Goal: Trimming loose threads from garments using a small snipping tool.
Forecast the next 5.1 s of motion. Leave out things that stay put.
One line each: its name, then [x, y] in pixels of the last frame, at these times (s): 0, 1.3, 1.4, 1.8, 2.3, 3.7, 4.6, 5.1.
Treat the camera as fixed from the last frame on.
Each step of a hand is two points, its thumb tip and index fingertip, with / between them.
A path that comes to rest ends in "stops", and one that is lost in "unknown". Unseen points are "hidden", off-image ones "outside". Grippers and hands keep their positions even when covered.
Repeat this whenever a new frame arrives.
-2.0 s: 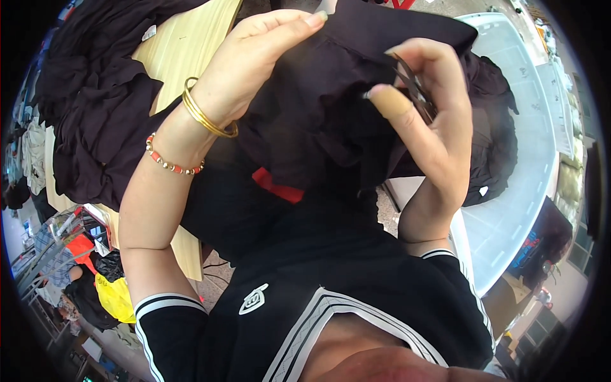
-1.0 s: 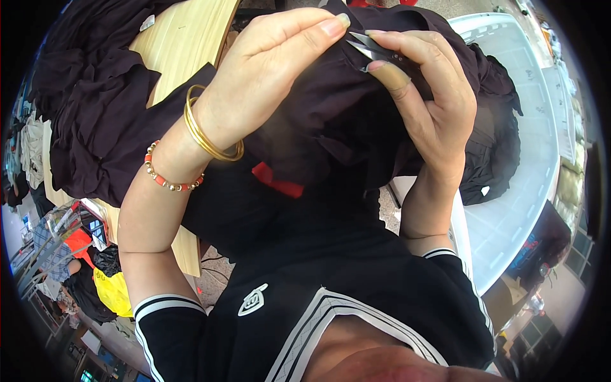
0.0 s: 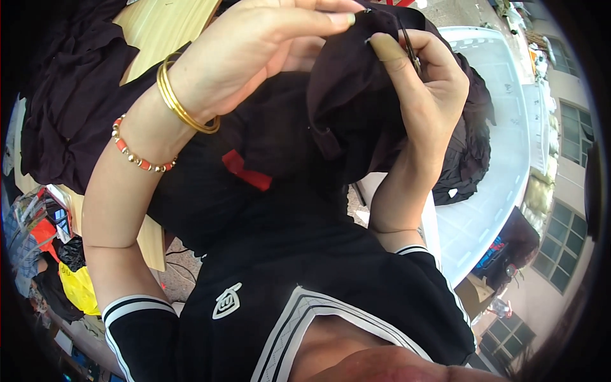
small metal thread snips: [411, 52] [385, 69] [382, 69] [374, 62] [372, 63] [347, 81] [419, 114] [453, 156]
dark purple shirt: [353, 95] [350, 107] [346, 108] [341, 107] [335, 108] [291, 132] [364, 69] [114, 23]
left hand: [340, 19]/[355, 20] [343, 46]/[348, 48] [341, 47]/[347, 48] [355, 52]/[363, 51] [347, 53]/[358, 47] outside/[336, 4] [352, 150]/[356, 65] unknown
right hand: [374, 43]/[387, 39] [373, 80]/[384, 49] [373, 79]/[381, 49] [372, 78]/[377, 49] [371, 74]/[374, 51] [341, 94]/[351, 67] [401, 114]/[409, 91] [424, 133]/[460, 111]

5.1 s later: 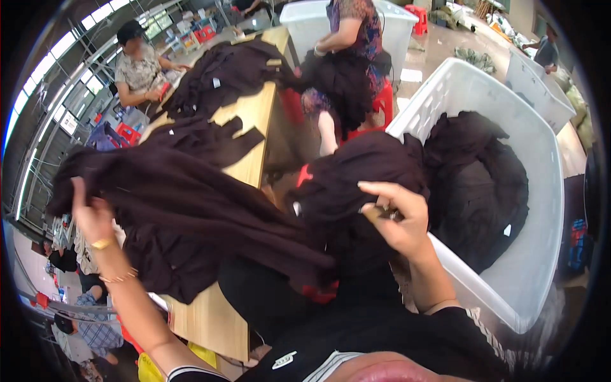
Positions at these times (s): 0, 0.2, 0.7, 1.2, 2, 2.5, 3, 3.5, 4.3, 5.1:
small metal thread snips: [387, 211] [406, 198] [413, 177] [426, 182] [423, 198] [430, 185] [437, 171] [394, 186] [440, 146] [395, 139]
dark purple shirt: [196, 201] [137, 222] [185, 227] stops
dark purple shirt: [363, 172] [363, 172] [345, 205] [321, 198] [354, 207] [382, 209] [351, 205] [361, 219] [359, 215] [346, 211]
left hand: [77, 182]/[82, 175] [47, 207]/[50, 202] [296, 176]/[297, 155] [227, 189]/[229, 155] [339, 164]/[328, 143] [351, 209]/[355, 203] [363, 241]/[363, 233] [368, 206]/[370, 200] [324, 156]/[335, 148] [321, 169]/[327, 167]
right hand: [364, 211]/[364, 187] [386, 192]/[385, 185] [401, 178]/[402, 160] [410, 176]/[426, 152] [401, 199]/[407, 190] [435, 154]/[421, 156] [418, 179]/[421, 157] [376, 187]/[387, 172] [422, 153]/[413, 150] [390, 147]/[390, 137]

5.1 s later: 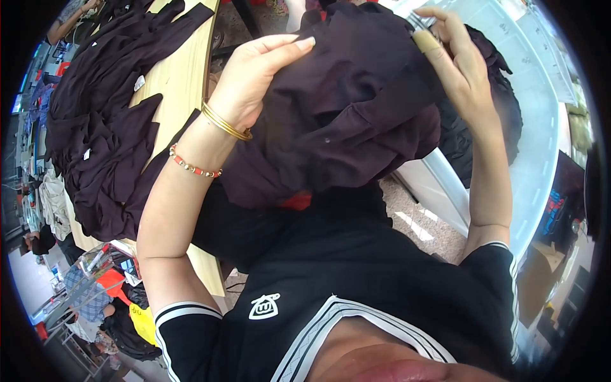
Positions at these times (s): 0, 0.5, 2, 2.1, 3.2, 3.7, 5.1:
small metal thread snips: [426, 29] [341, 48] [406, 27] [406, 29] [347, 58] [348, 59] [332, 87]
dark purple shirt: [339, 110] [319, 118] [345, 116] [345, 116] [337, 129] [337, 128] [323, 135]
left hand: [305, 46]/[313, 43] [294, 50]/[297, 43] [293, 59]/[311, 47] [296, 61]/[313, 48] [310, 61]/[327, 58] [316, 63]/[328, 61] [286, 39]/[297, 40]
right hand: [419, 36]/[418, 23] [340, 61]/[326, 32] [378, 38]/[379, 29] [381, 38]/[381, 28] [355, 72]/[339, 48] [356, 74]/[342, 51] [341, 97]/[319, 79]

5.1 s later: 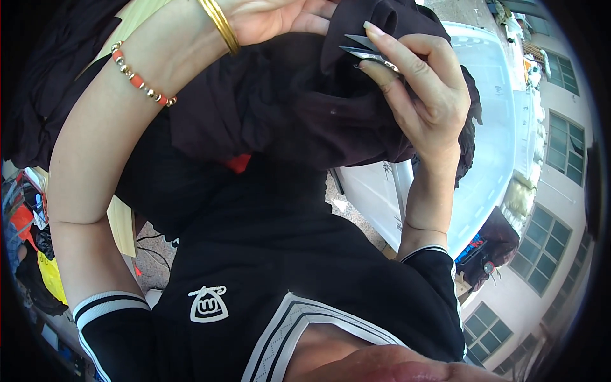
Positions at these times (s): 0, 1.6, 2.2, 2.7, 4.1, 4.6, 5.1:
small metal thread snips: [372, 53] hidden [439, 48] [453, 42] [400, 34] [401, 33] [482, 60]
dark purple shirt: hidden [361, 76] [363, 63] [368, 59] [338, 64] [332, 65] [348, 62]
right hand: [369, 68]/[370, 38] [498, 52]/[493, 38] [423, 36]/[427, 35] [440, 33]/[447, 29] [387, 48]/[406, 21] [388, 48]/[398, 29] [460, 60]/[457, 49]

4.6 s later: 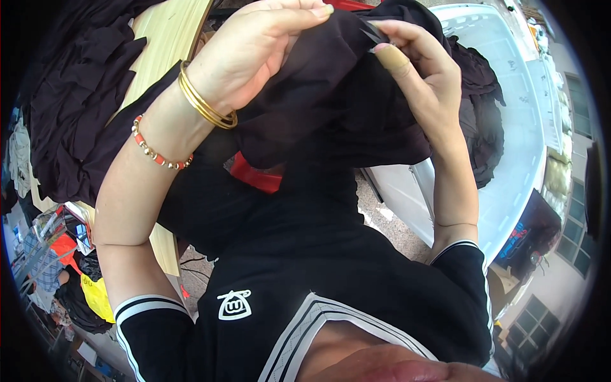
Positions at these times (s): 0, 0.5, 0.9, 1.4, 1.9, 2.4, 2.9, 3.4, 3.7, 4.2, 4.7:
small metal thread snips: [378, 36] [467, 37] [399, 40] [395, 46] [382, 47] [398, 64] [435, 41] [367, 46] [346, 41] [407, 22] [424, 10]
dark purple shirt: [320, 86] [337, 78] [327, 82] [322, 85] [326, 91] [324, 95] [325, 84] [313, 98] [302, 95] [322, 77] [219, 26]
left hand: [307, 7]/[325, 4] [319, 26]/[332, 21] [331, 29]/[343, 28] [331, 30]/[355, 33] [341, 37]/[353, 46] [342, 43]/[349, 48] [317, 37]/[324, 35] [322, 44]/[335, 45] [314, 46]/[326, 46] [313, 145]/[314, 95] [135, 7]/outside
right hand: [369, 54]/[373, 33] [447, 44]/[440, 34] [391, 56]/[392, 21] [383, 65]/[385, 27] [379, 64]/[375, 33] [371, 68]/[375, 52] [408, 35]/[412, 25] [365, 59]/[363, 29] [355, 56]/[348, 29] [397, 32]/[398, 15] [423, 18]/[417, 5]

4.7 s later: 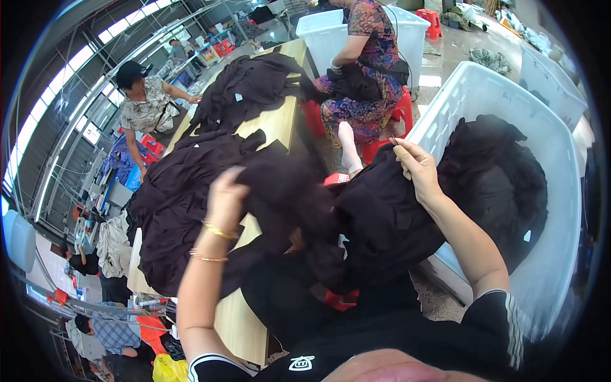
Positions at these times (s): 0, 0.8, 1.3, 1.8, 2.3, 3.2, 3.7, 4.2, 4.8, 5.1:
small metal thread snips: [395, 143] [395, 153] [390, 161] [383, 171] [425, 126] [408, 157] [405, 170] [394, 171] [367, 183] [370, 181]
dark purple shirt: [291, 205] [217, 238] [199, 240] stops
dark purple shirt: [387, 215] [387, 215] [378, 218] [351, 222] [356, 201] [356, 212] [359, 225] stops
left hand: [243, 190]/[248, 173] [149, 197]/[150, 187] [358, 205]/[358, 193] [343, 178]/[345, 178] [337, 190]/[342, 182] [319, 171]/[324, 167] [361, 199]/[364, 192] [335, 178]/[345, 175] [339, 183]/[349, 180] [342, 184]/[352, 180]
right hand: [396, 151]/[392, 142] [391, 158]/[387, 149] [395, 148]/[389, 147] [365, 184]/[369, 183] [413, 132]/[409, 131] [393, 178]/[389, 162] [387, 179]/[397, 184] [374, 172]/[368, 157] [372, 192]/[358, 174] [372, 191]/[362, 176]

